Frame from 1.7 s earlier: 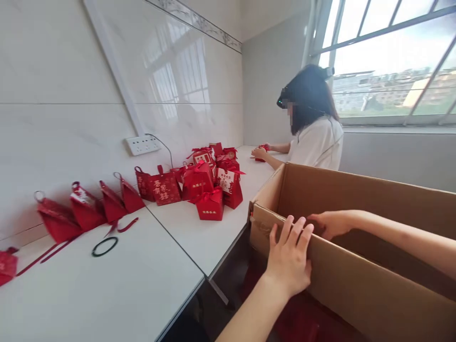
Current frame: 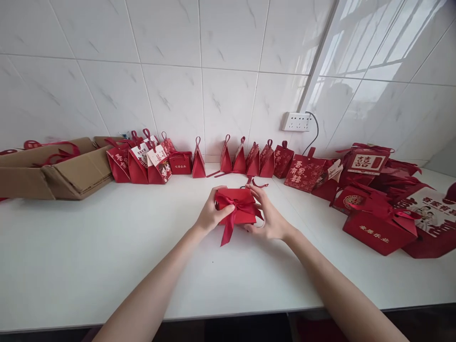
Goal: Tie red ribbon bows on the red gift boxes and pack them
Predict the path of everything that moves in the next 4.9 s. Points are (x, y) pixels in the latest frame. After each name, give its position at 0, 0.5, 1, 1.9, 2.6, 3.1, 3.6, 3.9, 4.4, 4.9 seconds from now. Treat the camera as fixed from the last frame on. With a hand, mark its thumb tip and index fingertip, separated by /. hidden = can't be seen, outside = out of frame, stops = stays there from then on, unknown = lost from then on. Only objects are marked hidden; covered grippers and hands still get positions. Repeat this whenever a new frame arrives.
red gift box with ribbon bow and cord handles: (236, 207) (237, 207) (237, 205) (242, 201) (242, 201) (242, 199) (246, 192) (241, 201) (239, 200) (249, 198)
left hand: (235, 206)/(227, 190) (235, 208)/(224, 183) (222, 194)/(219, 201) (223, 196)/(224, 198) (225, 211)/(224, 213) (239, 210)/(240, 211) (205, 189)/(205, 195) (223, 196)/(221, 188) (222, 198)/(217, 196) (213, 193)/(213, 192)
right hand: (247, 223)/(248, 186) (250, 200)/(257, 208) (251, 198)/(256, 205) (256, 192)/(261, 202) (242, 218)/(255, 181) (241, 217)/(256, 182) (247, 212)/(266, 178) (245, 219)/(258, 182) (244, 220)/(256, 183) (262, 187)/(246, 197)

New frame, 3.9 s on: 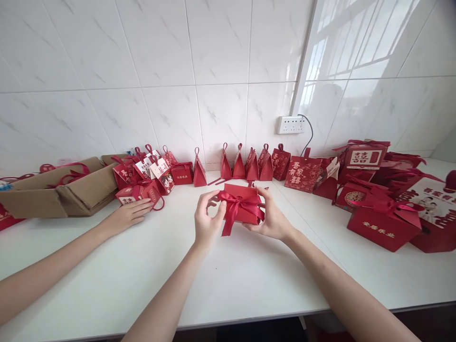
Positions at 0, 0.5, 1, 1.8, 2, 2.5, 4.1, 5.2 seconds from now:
red gift box with ribbon bow and cord handles: (241, 205) (239, 205) (250, 202) (240, 205) (239, 204) (242, 201) hidden hidden
left hand: (222, 201)/(219, 194) (221, 204)/(216, 202) (212, 199)/(213, 198) (207, 206)/(208, 201) (204, 200)/(211, 201) (232, 219)/(239, 219) outside unknown
right hand: (245, 223)/(254, 186) (244, 224)/(252, 187) (260, 191)/(245, 201) (244, 222)/(262, 189) (245, 218)/(258, 189) (245, 216)/(258, 185) unknown

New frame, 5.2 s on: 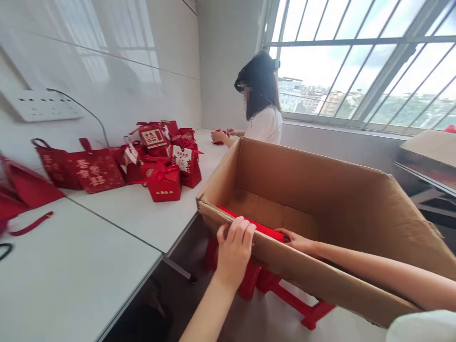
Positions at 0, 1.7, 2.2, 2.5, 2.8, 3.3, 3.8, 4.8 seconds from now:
red gift box with bow and gold emblem: (164, 183) (164, 183) (164, 196) (76, 244) outside outside outside outside
left hand: (249, 232)/(255, 226) outside outside outside unknown

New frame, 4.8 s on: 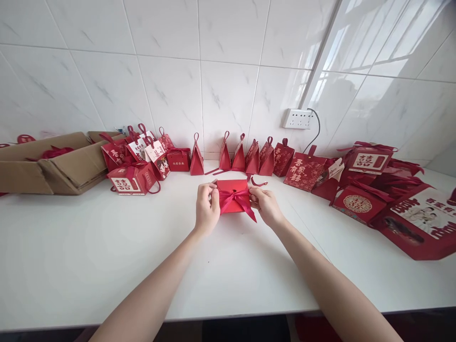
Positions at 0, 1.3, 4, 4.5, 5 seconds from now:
red gift box with bow and gold emblem: (234, 197) (230, 206) (244, 221) (253, 222) (253, 220)
right hand: (247, 188)/(256, 200) (226, 219)/(229, 231) (267, 259)/(260, 196) (254, 252)/(279, 202) (256, 254)/(285, 207)

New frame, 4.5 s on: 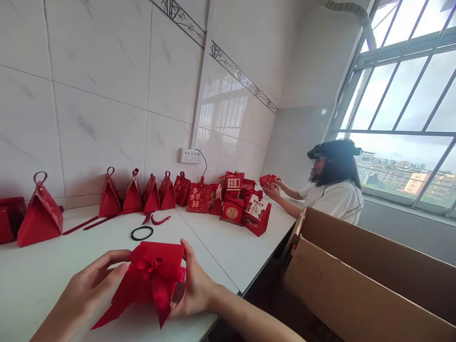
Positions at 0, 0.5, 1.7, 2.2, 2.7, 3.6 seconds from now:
red gift box with bow and gold emblem: (151, 277) (149, 277) (161, 265) stops
red gift box with gold characters and white label: (269, 181) (269, 181) (276, 191) (272, 191) (244, 185) (219, 269)
left hand: (128, 259)/(129, 255) (131, 260)/(123, 264) (127, 268)/(129, 270) unknown
right hand: (153, 322)/(177, 239) (156, 322)/(180, 243) (275, 193)/(288, 181) (266, 197)/(274, 184) (247, 200)/(251, 167) (238, 274)/(232, 195)

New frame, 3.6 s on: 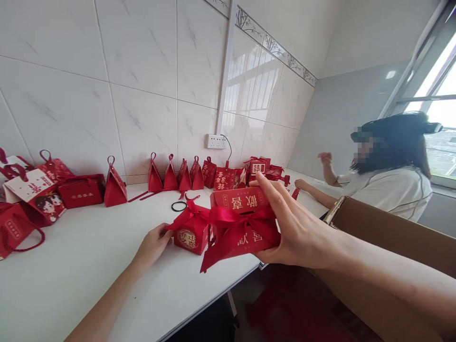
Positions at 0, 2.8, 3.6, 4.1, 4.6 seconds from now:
red gift box with gold characters and white label: (242, 223) (233, 202) outside hidden hidden
left hand: (175, 227)/(174, 234) (153, 224)/(158, 219) outside unknown
right hand: (258, 240)/(254, 171) (232, 226)/(226, 190) (193, 297)/(188, 262) (204, 290)/(196, 294) (208, 289)/(197, 295)

